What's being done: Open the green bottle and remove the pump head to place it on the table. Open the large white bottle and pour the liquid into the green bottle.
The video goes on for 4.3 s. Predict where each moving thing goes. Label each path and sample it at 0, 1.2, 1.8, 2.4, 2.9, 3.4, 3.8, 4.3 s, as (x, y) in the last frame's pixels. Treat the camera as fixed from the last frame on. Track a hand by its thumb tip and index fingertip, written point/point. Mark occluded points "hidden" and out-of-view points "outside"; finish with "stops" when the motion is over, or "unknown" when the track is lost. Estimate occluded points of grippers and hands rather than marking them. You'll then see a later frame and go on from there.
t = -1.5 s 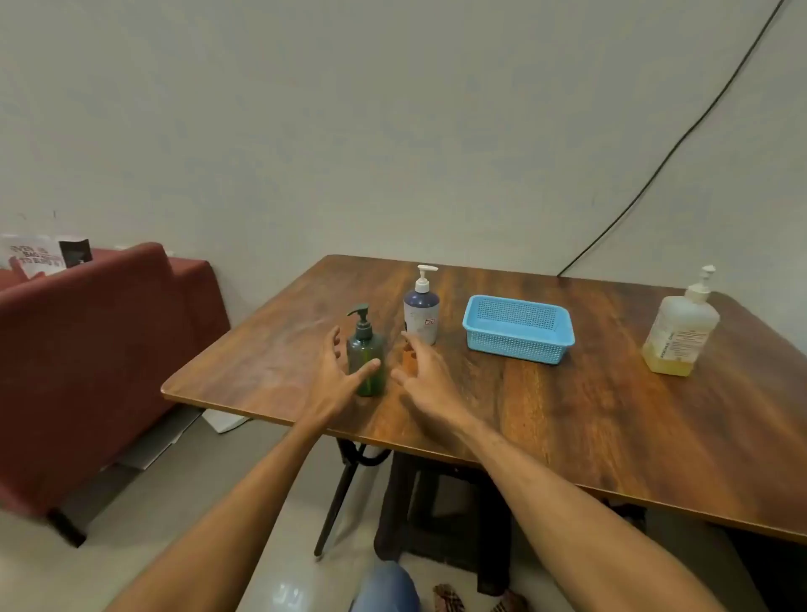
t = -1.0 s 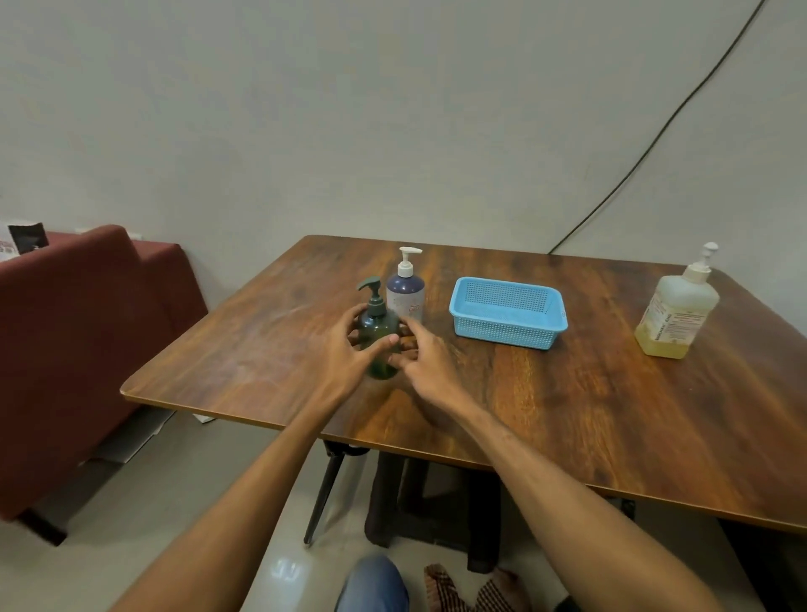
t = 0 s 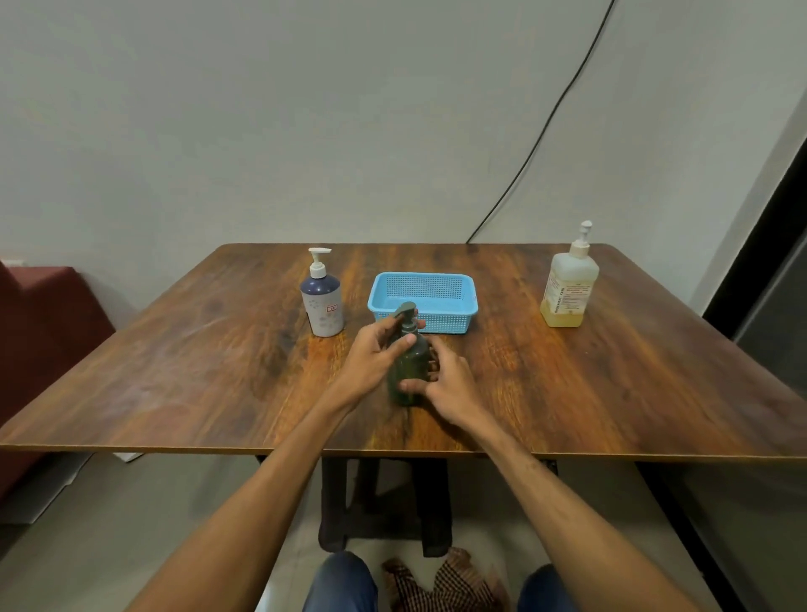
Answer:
green pump head with yellow tube: (407, 323) (405, 321) (401, 308) (329, 266) (323, 373) (325, 383) stops
left hand: (411, 338)/(417, 315) (423, 329)/(406, 309) (421, 315)/(401, 300) (344, 264)/(327, 248) (332, 373)/(319, 360) (331, 386)/(325, 373) (344, 387)/(320, 356) (402, 323)/(377, 285)
right hand: (399, 382)/(411, 336) (401, 382)/(416, 335) (396, 381)/(411, 337) (393, 385)/(410, 342) (393, 384)/(412, 337) (394, 383)/(415, 338) (391, 391)/(418, 336) (441, 341)/(464, 304)

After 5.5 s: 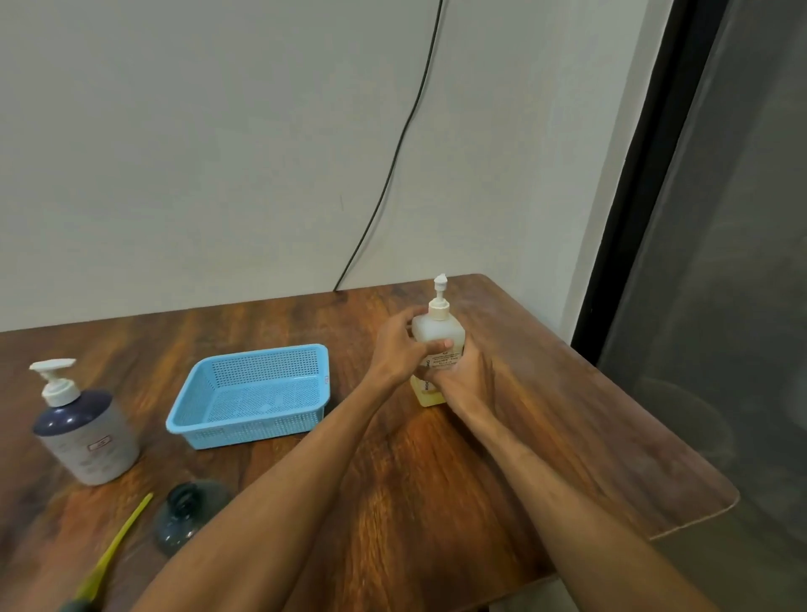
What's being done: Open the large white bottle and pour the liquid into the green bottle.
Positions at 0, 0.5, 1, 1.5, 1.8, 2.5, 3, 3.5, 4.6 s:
large white bottle: (436, 356) (416, 435) (412, 476) (410, 478) (412, 476) stops
white pump head with tube: (439, 303) (417, 372) (408, 415) (404, 420) (402, 423) (400, 422) (402, 424) (399, 427) (472, 348)
left hand: (451, 345)/(432, 310) (438, 427)/(402, 369) (429, 467)/(391, 397) (427, 472)/(387, 404) stops
right hand: (414, 373)/(443, 334) (384, 458)/(428, 399) (432, 467)/(453, 394) (376, 413)/(409, 403) (404, 427)/(409, 387) (379, 415)/(407, 397) (384, 412)/(408, 400) (393, 423)/(405, 385) (467, 288)/(482, 257)

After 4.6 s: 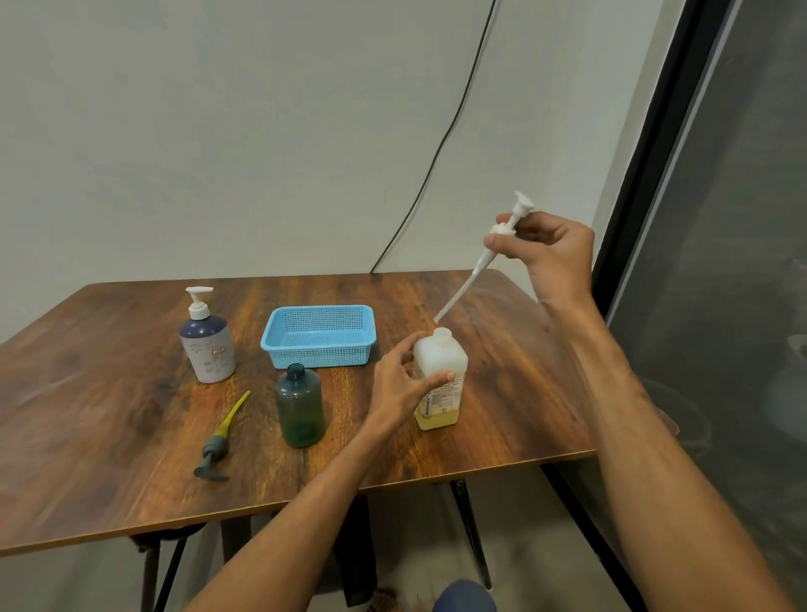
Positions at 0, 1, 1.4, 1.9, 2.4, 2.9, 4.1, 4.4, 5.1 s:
large white bottle: (439, 380) (439, 380) (439, 379) (436, 379) (397, 385) (358, 379) (346, 361) stops
white pump head with tube: (493, 246) (471, 411) (411, 331) stops
left hand: (451, 374)/(421, 333) (452, 374)/(421, 332) (451, 374)/(422, 333) (433, 380)/(395, 329) (317, 389)/(290, 365) (325, 399)/(284, 363) stops
right hand: (489, 241)/(499, 225) (455, 414)/(472, 400) (450, 404)/(468, 374) (419, 401)/(441, 344) (369, 397)/(404, 348) (333, 406)/(357, 344) (348, 392)/(338, 332) (351, 392)/(336, 329) (350, 387)/(335, 326)

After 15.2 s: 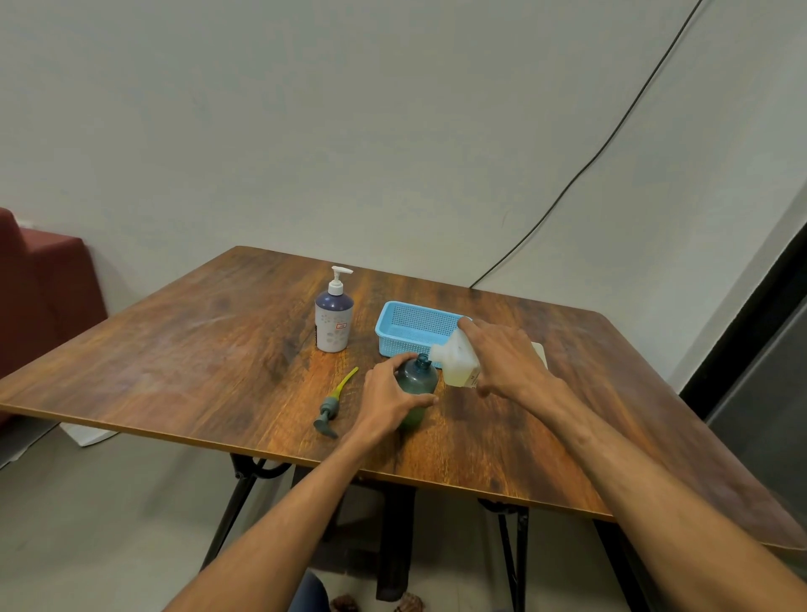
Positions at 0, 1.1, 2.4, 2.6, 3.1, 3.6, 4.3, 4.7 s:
large white bottle: (464, 360) (465, 359) (465, 359) (465, 359) (464, 361) (467, 367) (501, 375) (509, 397)
right hand: (467, 388)/(460, 328) (471, 387)/(462, 329) (472, 388)/(462, 329) (474, 387)/(463, 330) (467, 393)/(462, 332) (456, 395)/(465, 340) (469, 381)/(515, 347) (478, 398)/(524, 370)

